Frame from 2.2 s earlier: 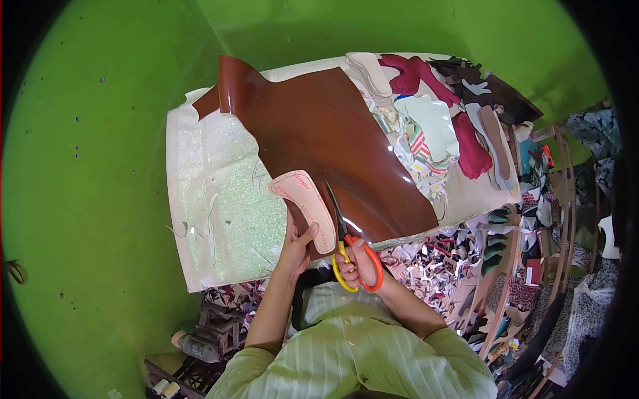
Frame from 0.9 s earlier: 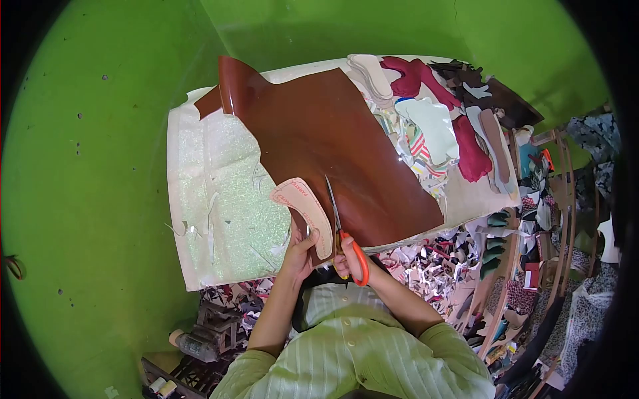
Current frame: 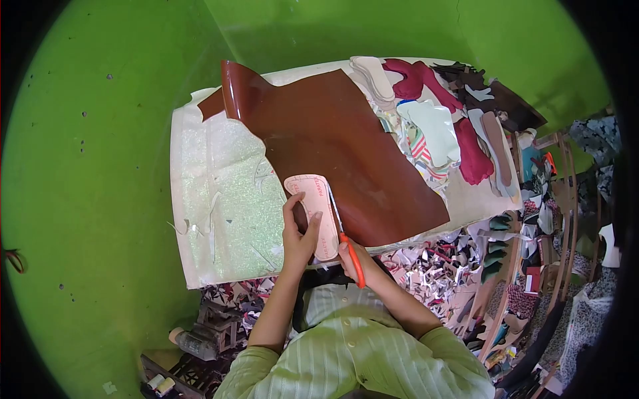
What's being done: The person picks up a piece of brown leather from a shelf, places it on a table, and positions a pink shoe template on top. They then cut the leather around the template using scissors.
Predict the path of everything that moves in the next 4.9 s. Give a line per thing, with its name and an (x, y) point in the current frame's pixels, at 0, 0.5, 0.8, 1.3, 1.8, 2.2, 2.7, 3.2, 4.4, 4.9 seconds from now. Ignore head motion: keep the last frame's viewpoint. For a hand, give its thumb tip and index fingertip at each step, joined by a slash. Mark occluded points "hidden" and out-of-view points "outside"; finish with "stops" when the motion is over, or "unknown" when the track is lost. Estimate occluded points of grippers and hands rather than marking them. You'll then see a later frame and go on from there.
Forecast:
pink shoe template: (318, 212) (317, 215) (313, 215) (308, 214) (312, 216) (311, 217) (312, 219) (306, 220) (302, 222) (300, 223)
orange and yellow scissors: (339, 226) (339, 226) (337, 227) (332, 228) (333, 227) (333, 229) (331, 222) (327, 224) stops
large brown leather sheet: (332, 150) (328, 151) (327, 150) (323, 150) (325, 152) (326, 151) (327, 152) (321, 153) stops
left hand: (317, 216)/(297, 194) (319, 218)/(318, 207) (314, 218)/(309, 203) (307, 216)/(302, 201) (312, 219)/(305, 206) (311, 219)/(304, 206) (313, 221)/(307, 206) (306, 220)/(299, 204) (300, 223)/(293, 207) (296, 226)/(280, 213)
right hand: (340, 239)/(335, 250) (363, 229)/(333, 257) (355, 233)/(333, 256) (360, 232)/(323, 262) (352, 231)/(318, 246) (344, 238)/(321, 256) (350, 227)/(310, 237) (346, 226)/(313, 246) (333, 233)/(309, 248) (342, 230)/(325, 253)

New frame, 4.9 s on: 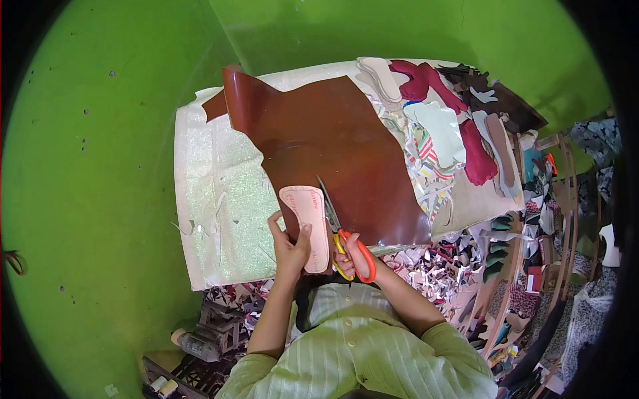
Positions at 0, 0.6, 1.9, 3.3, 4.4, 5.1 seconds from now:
left hand: (307, 226)/(291, 214) (318, 225)/(295, 218) (300, 206)/(296, 205) (297, 205)/(285, 198) (306, 204)/(298, 194) (302, 204)/(297, 194)
right hand: (354, 231)/(336, 254) (346, 236)/(337, 254) (342, 236)/(334, 255) (348, 236)/(339, 258) (350, 226)/(325, 236) (346, 238)/(326, 248)

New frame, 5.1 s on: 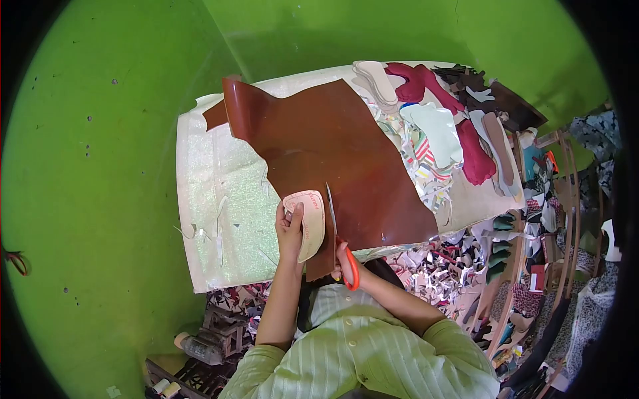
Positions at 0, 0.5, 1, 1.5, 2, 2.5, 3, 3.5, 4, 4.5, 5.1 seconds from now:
pink shoe template: (312, 222) (312, 214) (318, 225) (320, 228) (319, 230) (306, 223) (307, 224) (321, 232) (316, 234) stops
orange and yellow scissors: (334, 228) (336, 220) (345, 220) (342, 222) (341, 226) (331, 229) (338, 229) stops
left hand: (299, 207)/(294, 197) (302, 205)/(300, 197) (305, 208)/(298, 198) (306, 212)/(298, 202) (304, 214)/(296, 204) (298, 211)/(297, 203) (295, 213)/(295, 205) (305, 214)/(299, 204) (300, 214)/(295, 204) (301, 220)/(282, 203) (316, 230)/(291, 201)
right hand: (342, 239)/(324, 249) (363, 221)/(327, 249) (372, 212)/(338, 246) (351, 228)/(337, 246) (346, 233)/(341, 253) (354, 231)/(332, 260) (362, 226)/(336, 259) (355, 228)/(321, 235) (350, 231)/(337, 252) (349, 233)/(337, 253) (358, 225)/(343, 253)

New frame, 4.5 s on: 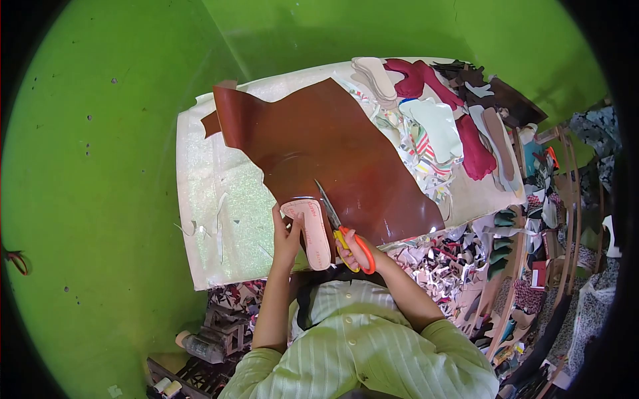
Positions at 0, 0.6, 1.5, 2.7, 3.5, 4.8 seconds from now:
pink shoe template: (313, 230) (314, 231) (314, 236) (298, 240) (284, 240) (277, 245)
orange and yellow scissors: (334, 220) (336, 220) (338, 221) (331, 219) (321, 210) (301, 206)
large brown leather sheet: (327, 156) (328, 158) (331, 159) (319, 167) (302, 166) (294, 167)
left hand: (301, 214)/(282, 199) (316, 224)/(291, 196) (313, 223)/(296, 207) (299, 228)/(281, 205) (285, 229)/(266, 204) (279, 240)/(246, 207)
right hand: (349, 227)/(338, 248) (358, 219)/(343, 248) (358, 220)/(347, 246) (348, 219)/(350, 241) (341, 221)/(344, 221) (308, 209)/(333, 208)

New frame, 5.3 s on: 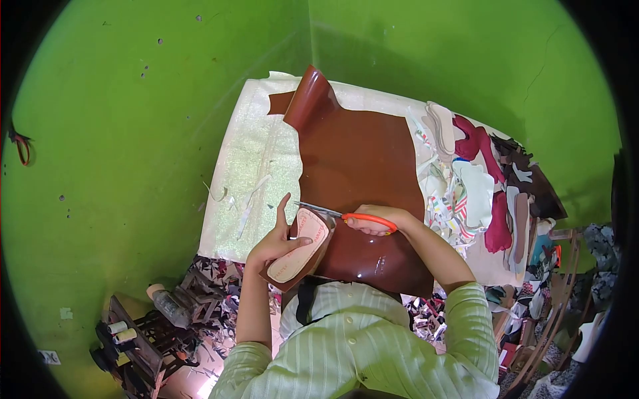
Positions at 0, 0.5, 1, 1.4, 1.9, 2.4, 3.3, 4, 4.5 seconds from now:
pink shoe template: (306, 245) (301, 243) (299, 223) (330, 209) (341, 208) (331, 210) (328, 216) (336, 221) (337, 219)
orange and yellow scissors: (335, 214) (325, 212) (357, 189) (368, 197) stops
small brown leather piece: hidden (306, 246) (302, 226) (333, 212) (342, 207) (331, 211) (330, 216) (338, 220) (339, 219)
left hand: (311, 242)/(289, 195) (306, 239)/(278, 191) (300, 211)/(289, 194) (326, 194)/(314, 180) (330, 187)/(328, 178) (306, 181)/(313, 168) (312, 191)/(301, 175) (317, 190)/(303, 180) (315, 190)/(298, 181)
right hand: (346, 217)/(369, 228) (329, 215)/(355, 227) (349, 211)/(372, 201) (373, 213)/(390, 198) (348, 217)/(348, 192) (346, 235)/(336, 210) (344, 251)/(326, 214) (348, 260)/(331, 220) (353, 265)/(331, 226)

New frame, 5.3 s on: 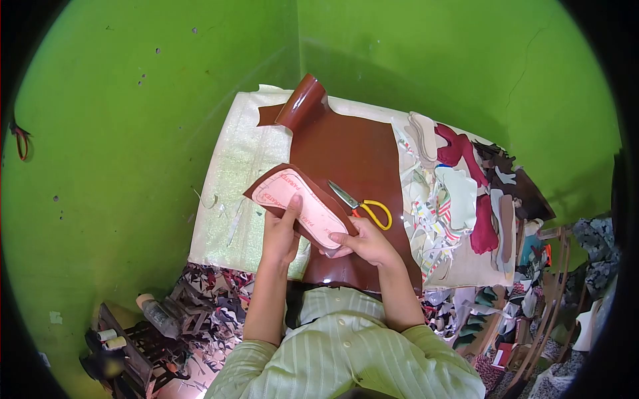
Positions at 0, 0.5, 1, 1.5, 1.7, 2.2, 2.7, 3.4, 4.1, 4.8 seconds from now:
pink shoe template: (304, 204) (308, 203) (294, 200) (289, 196) (282, 196) (292, 200) (313, 207) (314, 219) (326, 211) (285, 199)
small brown leather piece: (304, 204) (307, 202) (295, 199) (290, 197) (284, 198) (293, 201) (310, 208) (312, 220) (323, 211) (285, 200)
left hand: (297, 196)/(296, 187) (314, 207)/(309, 195) (305, 202)/(301, 195) (294, 198)/(293, 192) (289, 198)/(288, 193) (299, 200)/(298, 198) (320, 210)/(316, 204) (305, 201)/(301, 191) (331, 220)/(331, 214) (294, 208)/(285, 195)
right hand: (331, 236)/(324, 225) (331, 229)/(328, 219) (335, 223)/(335, 203) (351, 229)/(350, 210) (369, 222)/(379, 208) (346, 216)/(345, 206) (338, 231)/(334, 223) (329, 245)/(325, 227) (340, 226)/(346, 217) (365, 228)/(375, 211)

